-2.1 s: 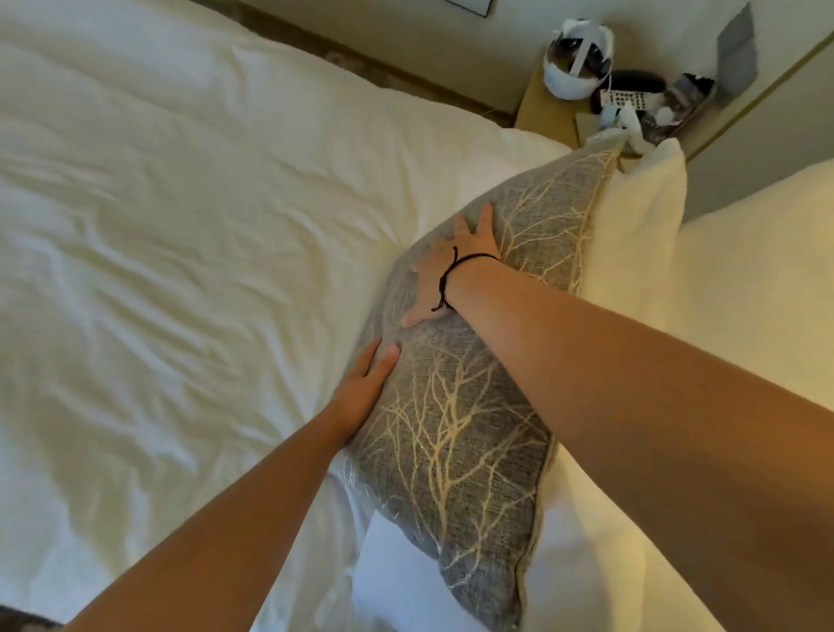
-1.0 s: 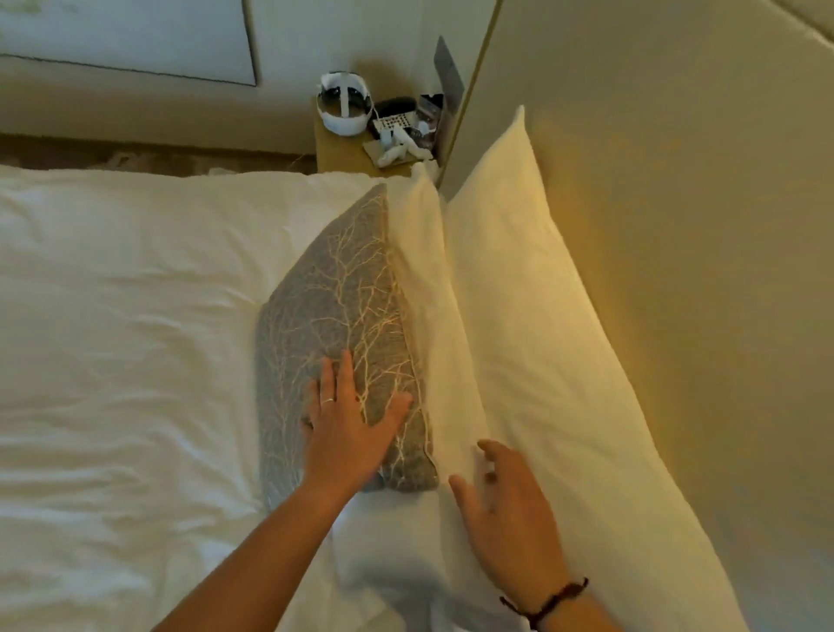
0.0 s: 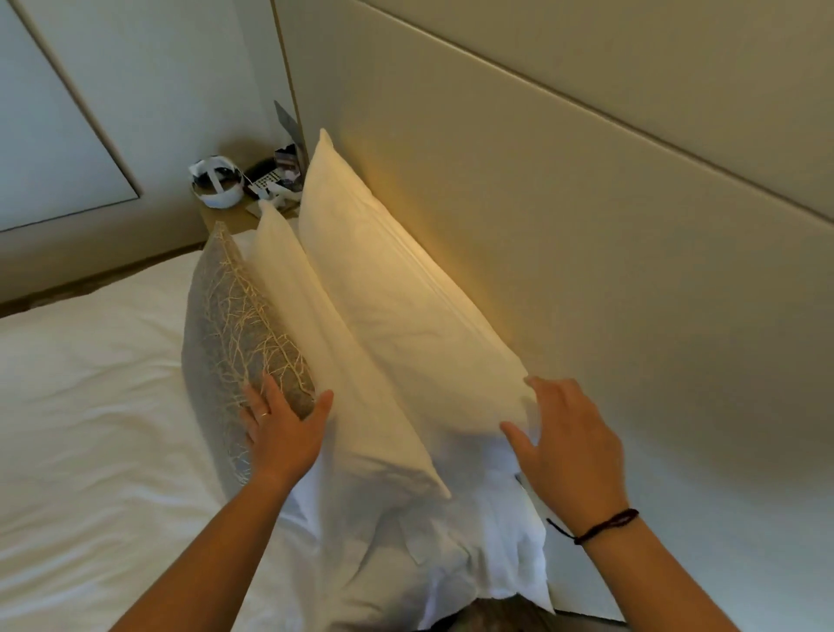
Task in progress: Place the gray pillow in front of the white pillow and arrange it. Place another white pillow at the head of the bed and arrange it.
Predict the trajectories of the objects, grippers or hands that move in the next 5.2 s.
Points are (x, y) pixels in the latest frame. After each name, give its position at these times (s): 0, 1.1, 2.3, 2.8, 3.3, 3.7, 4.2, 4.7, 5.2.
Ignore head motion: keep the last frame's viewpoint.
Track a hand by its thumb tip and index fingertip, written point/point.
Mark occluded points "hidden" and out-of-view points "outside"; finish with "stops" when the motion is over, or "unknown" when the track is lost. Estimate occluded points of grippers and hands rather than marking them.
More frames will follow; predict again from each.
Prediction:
left hand: (329, 393)/(264, 376) outside unknown
right hand: (504, 429)/(526, 396) outside unknown

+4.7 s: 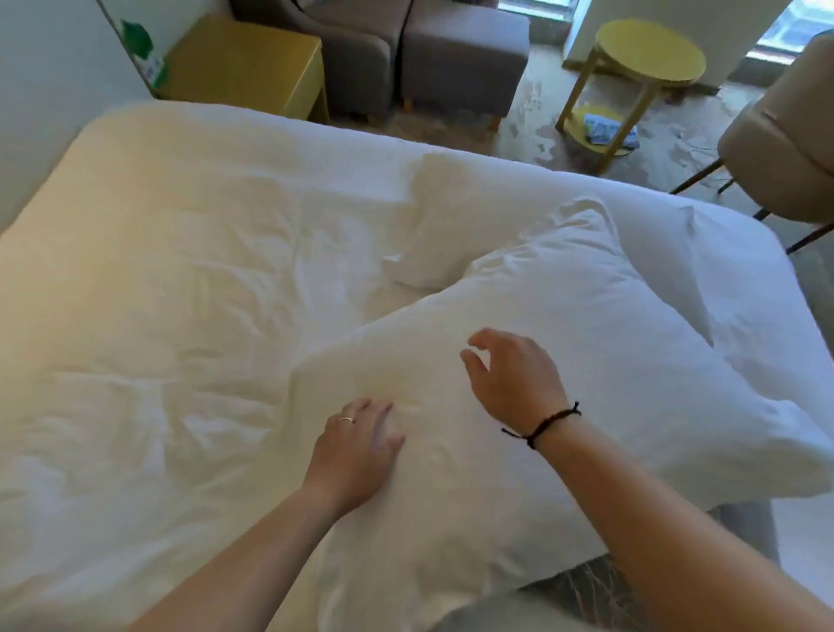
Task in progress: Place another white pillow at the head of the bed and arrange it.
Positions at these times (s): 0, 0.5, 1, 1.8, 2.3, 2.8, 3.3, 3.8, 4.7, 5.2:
large white pillow: (534, 404) (524, 408) (551, 428) (582, 478) (596, 501) (348, 538) (23, 550) (26, 559) (90, 499) (133, 463)
left hand: (397, 433)/(386, 401) (380, 338)/(367, 347) (419, 452)/(393, 484) (392, 496)/(358, 421) (365, 506)/(305, 542) outside outside outside outside outside
right hand: (467, 347)/(468, 342) (454, 360)/(464, 334) (500, 458)/(512, 415) (506, 482)/(543, 463) (505, 510)/(519, 480) (326, 401)/(374, 473) outside (4, 555)/(51, 562) outside/(57, 497) (43, 471)/(111, 404)

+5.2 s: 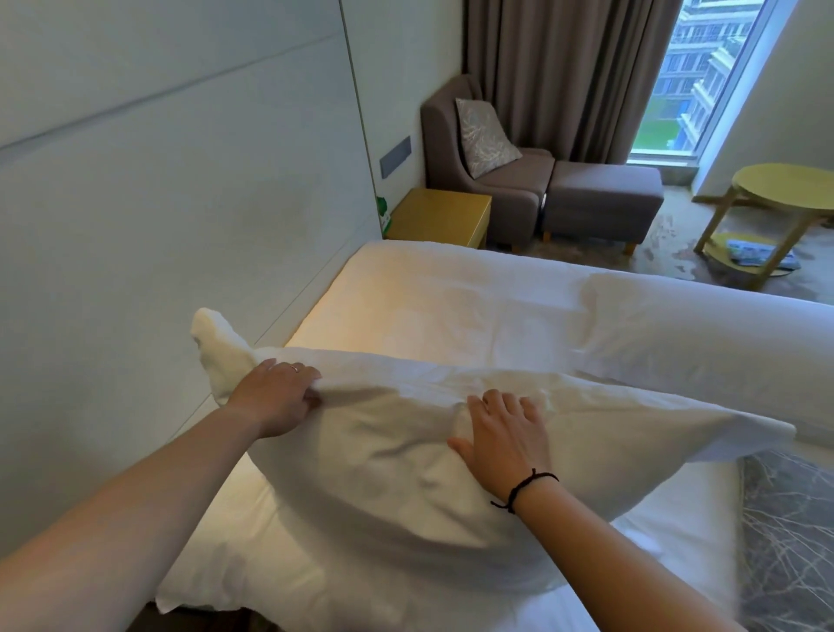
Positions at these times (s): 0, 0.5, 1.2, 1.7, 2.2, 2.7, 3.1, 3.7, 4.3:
large white pillow: (450, 463) (414, 428) (332, 329) (276, 289) (256, 294) (255, 298) (283, 303) stops
smaller white pillow: (717, 352) (717, 352) (717, 352) (717, 352) (717, 352) (717, 352) (717, 352) (717, 352) (696, 343)
left hand: (313, 393)/(317, 381) (288, 338)/(272, 341) (200, 283)/(192, 298) (184, 340)/(174, 345) (146, 305)/(123, 327) (221, 318)/(212, 302) (368, 370)/(372, 357) (487, 393)/(484, 373) (483, 402)/(480, 380)
right hand: (453, 438)/(477, 408) (465, 357)/(465, 370) (379, 213)/(384, 231) (221, 314)/(258, 294) (219, 325)/(253, 303) (279, 350)/(307, 333) (418, 407)/(441, 403) (557, 406)/(575, 384) (605, 362)/(614, 366)

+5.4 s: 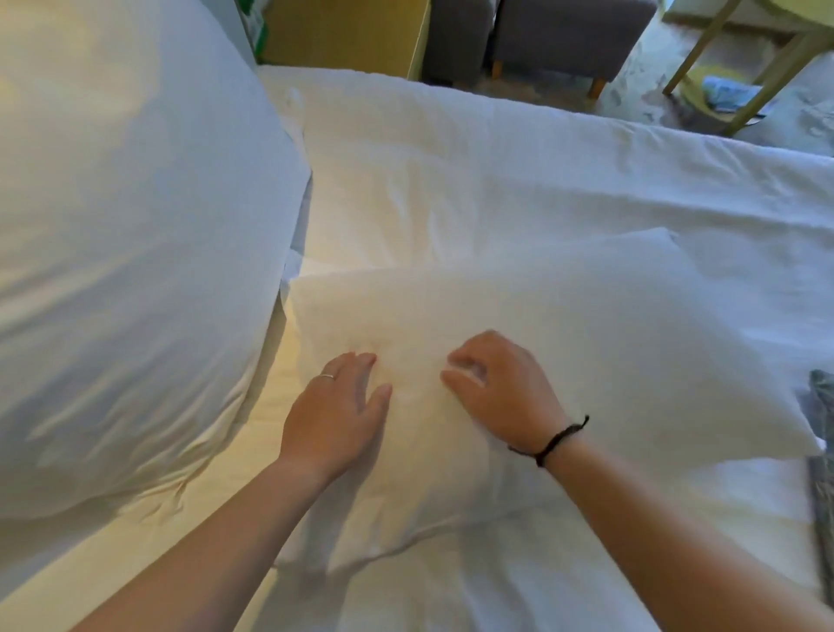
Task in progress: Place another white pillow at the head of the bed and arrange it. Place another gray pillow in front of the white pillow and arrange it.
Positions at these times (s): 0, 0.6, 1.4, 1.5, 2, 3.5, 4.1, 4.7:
smaller white pillow: (534, 378) (558, 413) (687, 583) (695, 589) (679, 593) (278, 265) (285, 264) (268, 290)
left hand: (385, 385)/(373, 358) (418, 290)/(379, 296) (435, 619)/(340, 560) (419, 631)/(321, 605) (369, 628)/outside (33, 466)/(35, 476) outside outside/(363, 541)
right hand: (443, 371)/(449, 358) (475, 368)/(498, 331) (632, 505)/(607, 422) (639, 518)/(614, 436) (668, 396)/(707, 449) (105, 430)/(251, 342) outside/(174, 354) (397, 610)/(450, 508)

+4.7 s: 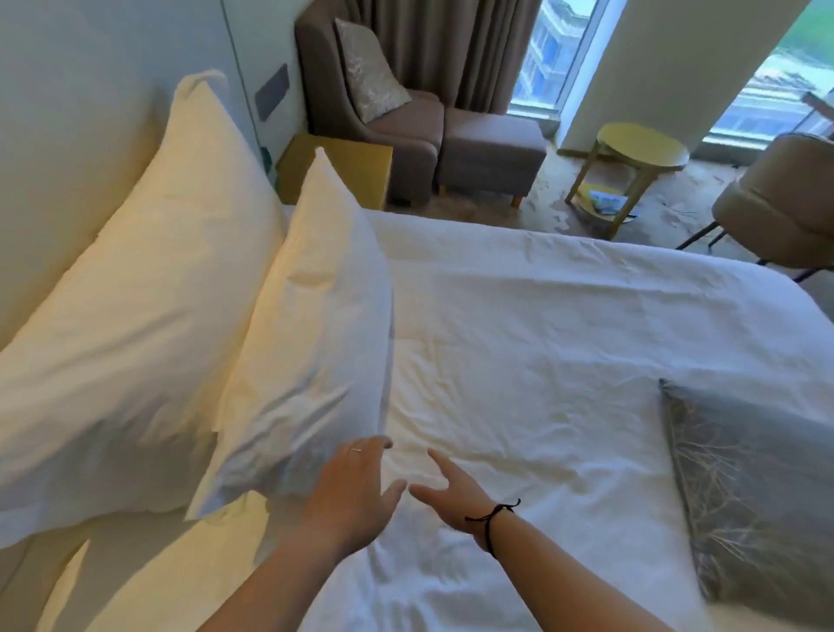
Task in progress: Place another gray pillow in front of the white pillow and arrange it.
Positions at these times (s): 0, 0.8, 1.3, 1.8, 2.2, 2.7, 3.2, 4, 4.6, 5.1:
large white pillow: (150, 339) (150, 339) (150, 339) (150, 339) (150, 339) (150, 339) (150, 339) (150, 339) (162, 324) (167, 317)
smaller white pillow: (313, 345) (313, 345) (313, 345) (313, 345) (313, 345) (313, 345) (313, 345) (325, 343) (335, 320) (335, 320)
gray branch-patterned cushion: (756, 502) (756, 502) (775, 512) (612, 505) (585, 510) (588, 483) (437, 309) (397, 291) (407, 303) (407, 303)
left hand: (404, 480)/(389, 445) (603, 541)/(601, 532) (555, 526)/(556, 528) (620, 452)/(603, 484) (572, 476)/(581, 500) (619, 444)/(600, 485) (430, 342)/(429, 361) (242, 420)/(232, 400) outside (14, 415)/outside
right hand: (408, 481)/(430, 446) (703, 570)/(760, 552) (734, 570)/(738, 569) (584, 477)/(599, 492) (604, 441)/(592, 433) (643, 390)/(642, 403) (482, 239)/(469, 252) (275, 365)/(300, 385) (143, 404)/(173, 374) (149, 388)/(196, 352)

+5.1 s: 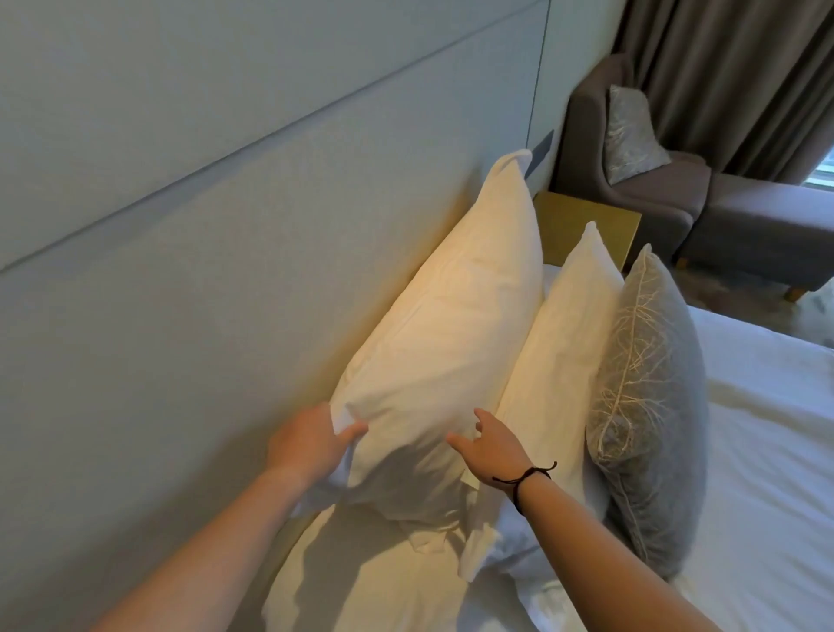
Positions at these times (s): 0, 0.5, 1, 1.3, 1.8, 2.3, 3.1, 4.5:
large white pillow: (437, 352) (433, 359) (428, 357) (421, 360) (427, 361) (453, 327) (463, 297) (430, 356)
left hand: (367, 420)/(333, 430) (339, 373)/(318, 393) (351, 363)/(343, 366) (326, 366)/(321, 351) (387, 321)/(379, 306) (447, 241)/(449, 228) (516, 173)/(514, 154) (397, 279)/(402, 281)
right hand: (445, 430)/(475, 404) (408, 386)/(434, 386) (407, 381)/(422, 391) (431, 349)/(452, 348) (469, 311)/(493, 304) (504, 275)/(519, 270) (508, 270)/(523, 262) (452, 369)/(476, 349)

